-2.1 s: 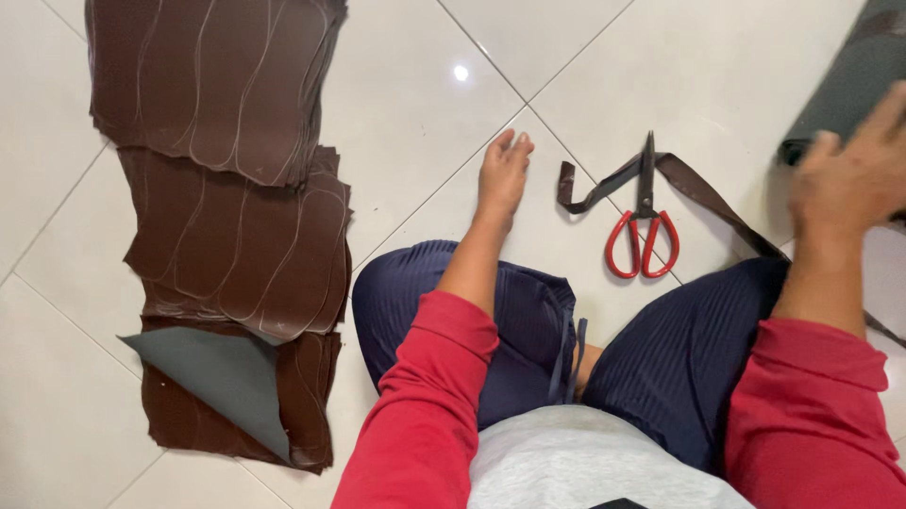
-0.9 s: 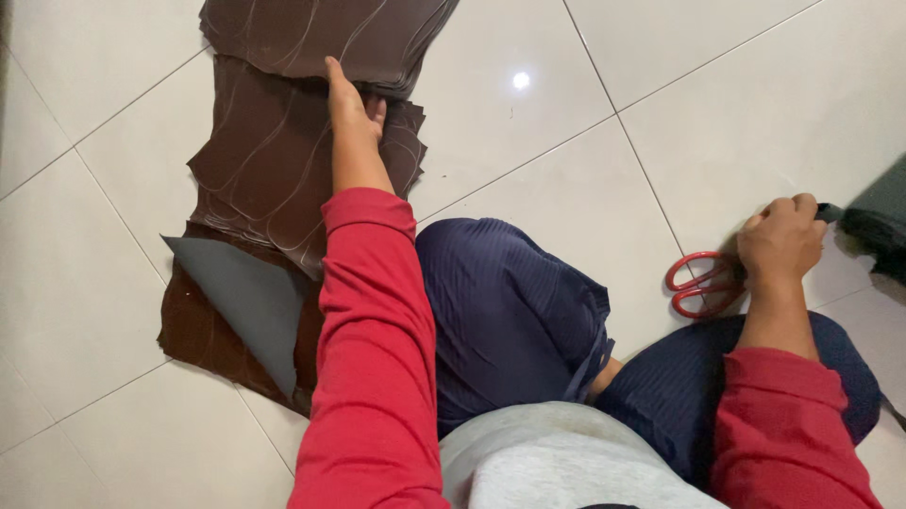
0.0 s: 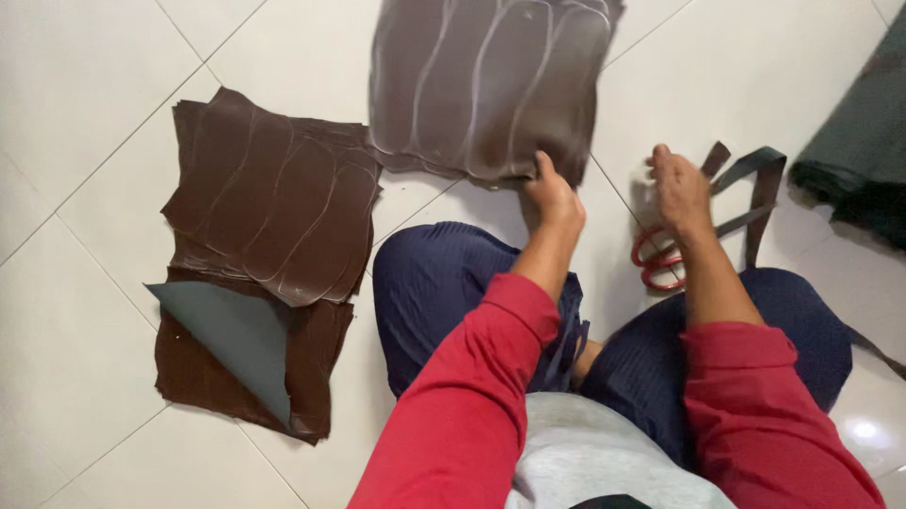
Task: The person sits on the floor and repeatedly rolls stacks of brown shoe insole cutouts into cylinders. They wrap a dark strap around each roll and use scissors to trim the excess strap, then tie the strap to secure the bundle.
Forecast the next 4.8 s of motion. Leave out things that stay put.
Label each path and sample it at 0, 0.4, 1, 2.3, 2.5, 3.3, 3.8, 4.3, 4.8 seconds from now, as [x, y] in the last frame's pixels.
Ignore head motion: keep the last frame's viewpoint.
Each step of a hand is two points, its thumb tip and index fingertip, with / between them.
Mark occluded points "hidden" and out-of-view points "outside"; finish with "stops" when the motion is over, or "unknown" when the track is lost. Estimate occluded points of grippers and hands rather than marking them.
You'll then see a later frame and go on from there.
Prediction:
stack of brown grey-backed insole sheets: [488, 85] [579, 147] hidden [603, 84] [599, 84] [594, 88] [593, 86] [605, 82] [598, 78]
left hand: [529, 136]/[536, 142] [596, 222]/[586, 218] [501, 139]/[475, 136] [515, 103]/[500, 104] [515, 105]/[500, 105] [492, 96]/[486, 107] [495, 97]/[485, 112] [517, 109]/[494, 98] [510, 115]/[492, 117]
right hand: [662, 148]/[653, 160] [638, 193]/[640, 167] unknown

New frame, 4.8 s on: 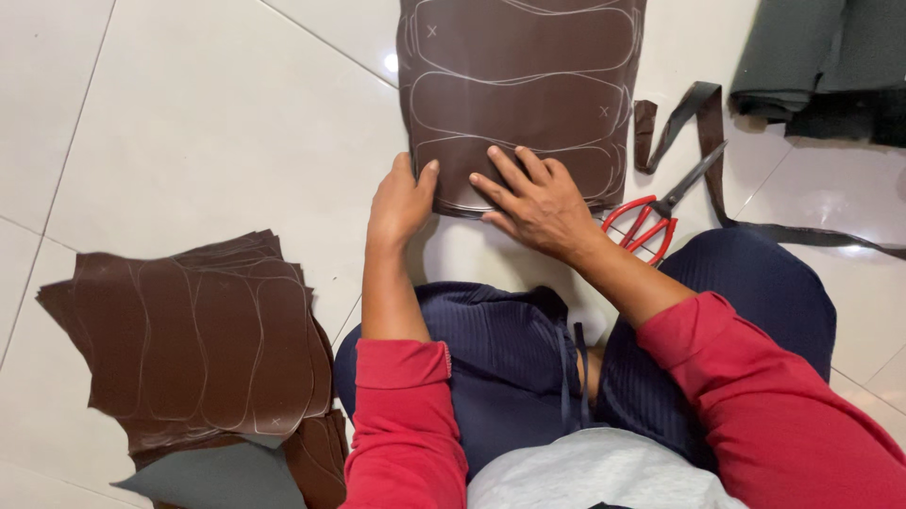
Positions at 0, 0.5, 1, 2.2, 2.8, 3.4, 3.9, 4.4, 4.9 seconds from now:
stack of brown grey-backed insole sheets: [518, 102] [514, 104] [489, 117] [491, 112] [496, 114] [493, 115] [486, 118] [468, 125] [472, 118]
long dark leather strap: [711, 134] [711, 134] [735, 110] [716, 139] stops
left hand: [433, 165]/[413, 169] [438, 171]/[419, 171] [449, 181]/[422, 189] [486, 204]/[504, 159] [488, 200]/[495, 162] [468, 185]/[445, 181] [458, 175]/[419, 186] [446, 184]/[395, 209] [423, 140]/[396, 140]
right hand: [487, 216]/[475, 175] [597, 144]/[635, 113] [666, 120]/[707, 97] [555, 161]/[562, 164] [522, 196]/[516, 163] [519, 190]/[520, 167] [513, 185]/[519, 155] [510, 197]/[516, 169] [507, 183]/[517, 163]

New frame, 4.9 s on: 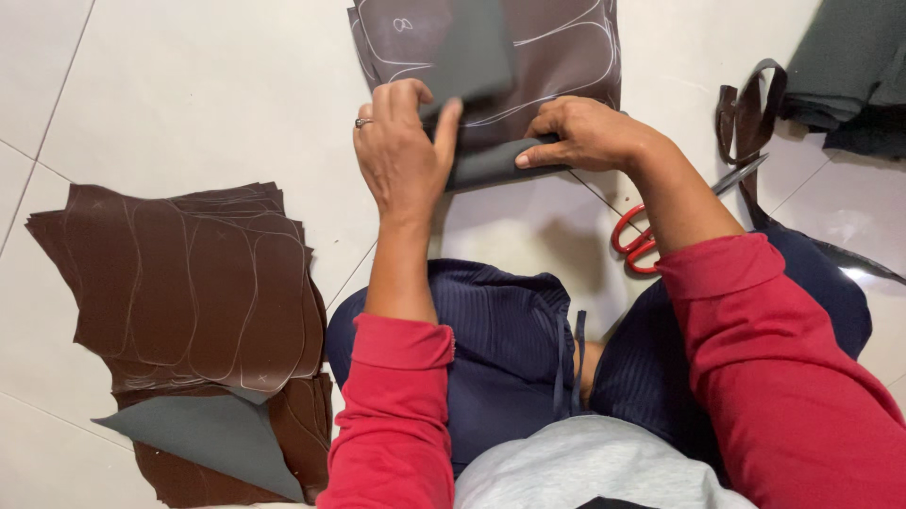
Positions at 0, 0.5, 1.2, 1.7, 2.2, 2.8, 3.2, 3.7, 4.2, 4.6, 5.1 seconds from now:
stack of brown grey-backed insole sheets: [493, 92] [491, 93] [489, 98] [488, 83] [492, 97] [499, 99] [493, 66] [485, 93] [514, 172] [576, 206] [529, 163]
left hand: [439, 109]/[410, 106] [487, 188]/[468, 149] [482, 189]/[462, 140] [465, 122]/[449, 85] [475, 169]/[457, 116] [469, 135]/[449, 87] [461, 120]/[445, 56] [476, 119]/[407, 117] [546, 191]/[546, 181] [598, 225]/[599, 215] [555, 193]/[563, 176]
right hand: [521, 166]/[533, 146] [521, 167]/[533, 147] [521, 161]/[511, 130] [487, 156]/[478, 115] [492, 157]/[480, 109] [485, 136]/[483, 86] [476, 89]/[476, 32] [498, 149]/[510, 73] [529, 230]/[549, 177] [661, 197]/[642, 182] [717, 177]/[759, 166]

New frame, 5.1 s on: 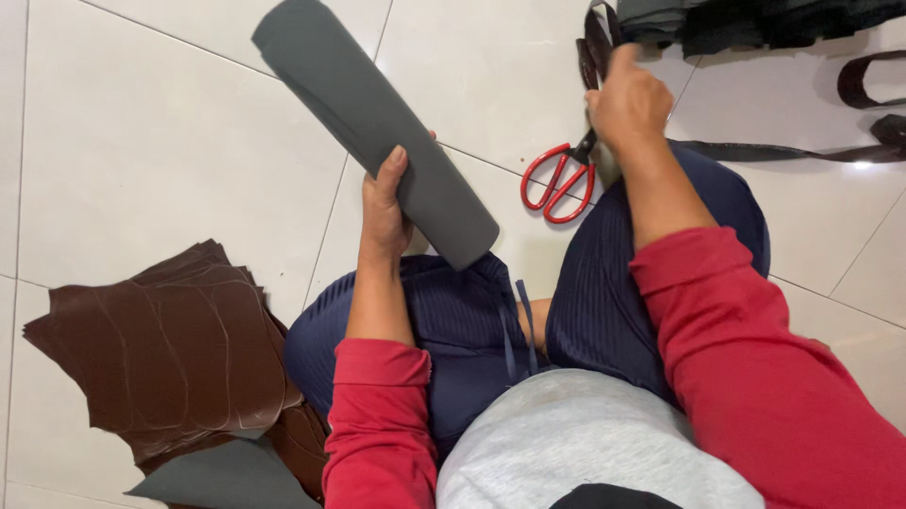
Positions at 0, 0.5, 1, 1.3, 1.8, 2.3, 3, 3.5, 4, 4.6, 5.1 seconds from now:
stack of brown grey-backed insole sheets: [377, 134] [341, 119] [394, 116] [416, 127] [439, 122] [427, 132] [534, 187] [494, 145] [440, 127] [416, 128] [433, 134]
red-handled scissors: [580, 154] [518, 184] [443, 192] stops
long dark leather strap: [609, 64] [609, 64] [554, 86] [56, 118] [362, 145] [397, 148] [356, 132] [340, 57] [426, 101] [467, 102] [459, 44]
left hand: [401, 151]/[420, 138] [359, 135]/[381, 115] [407, 137]/[418, 127] [437, 155]/[438, 139] [447, 177]/[443, 156] [425, 146]/[446, 149] [493, 222]/[513, 184] [470, 192]/[490, 170] [420, 137]/[451, 128] [386, 116]/[429, 113] [393, 143]/[456, 137]
right hand: [589, 101]/[623, 79] [515, 162]/[537, 165] [574, 89]/[575, 80] [440, 144]/[430, 130] [374, 167]/[372, 164] [471, 121]/[454, 98] [409, 112]/[397, 102] [488, 102]/[475, 68] [544, 57]/[531, 72] [654, 39]/[620, 79] [532, 55]/[526, 62]

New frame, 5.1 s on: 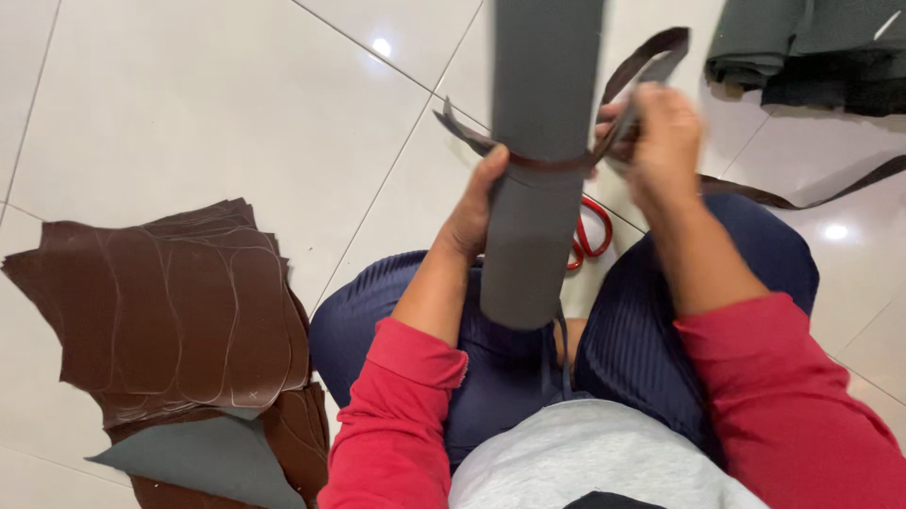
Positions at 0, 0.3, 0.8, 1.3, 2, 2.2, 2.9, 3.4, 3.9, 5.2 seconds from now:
stack of brown grey-backed insole sheets: [541, 148] [551, 159] [465, 142] [597, 193] [627, 225] [625, 228] [614, 216] [488, 117] [493, 117] [491, 127]
red-handled scissors: [583, 219] [583, 219] [555, 205] [653, 211] [662, 143] [648, 141] [656, 68] stops
long dark leather strap: [651, 71] [649, 170] [607, 113] [596, 74] [599, 79] [599, 77] [625, 168] stops
short dark strap piece: hidden hidden hidden hidden hidden hidden [566, 190] [463, 114] [459, 139] [491, 128]
left hand: [498, 151]/[559, 156] [512, 166]/[551, 165] [434, 135]/[489, 120] [558, 244]/[565, 203] [582, 277]/[588, 229] [585, 274]/[589, 228] [579, 255]/[584, 209] [511, 150]/[467, 129] [484, 164]/[440, 100] [492, 147]/[429, 111]
right hand: [646, 86]/[634, 91] [548, 162]/[558, 159] [558, 243]/[566, 232] [675, 202]/[630, 251] [678, 152]/[685, 164] [670, 155]/[682, 166] [674, 98]/[713, 94] [611, 118]/[634, 112] [498, 168]/[488, 153] [492, 130]/[486, 133]

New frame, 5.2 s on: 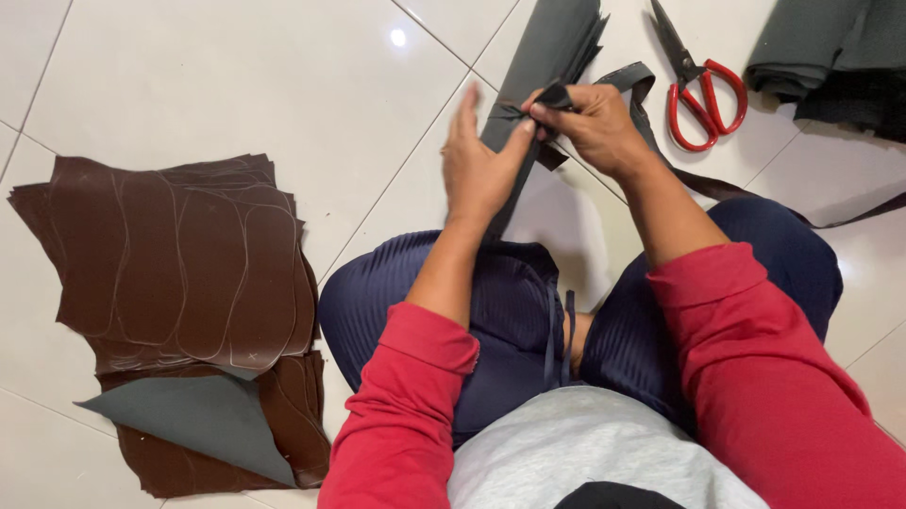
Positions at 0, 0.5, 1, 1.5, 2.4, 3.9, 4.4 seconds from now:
stack of brown grey-backed insole sheets: [531, 106] [531, 112] [530, 108] [534, 109] [566, 113] [559, 102] [557, 105]
short dark strap piece: [531, 107] [506, 122] [521, 111] [508, 135] [556, 118] stops
left hand: [528, 126]/[470, 84] [518, 128]/[497, 104] [504, 125]/[504, 94] [503, 127]/[507, 102] [550, 134]/[544, 122] [537, 124]/[523, 134] [527, 103]/[515, 115]
right hand: [531, 108]/[524, 112] [514, 128]/[509, 111] [525, 134]/[528, 103] [529, 146]/[526, 138] [563, 125]/[565, 115] [585, 117]/[575, 108] [579, 115]/[577, 106]

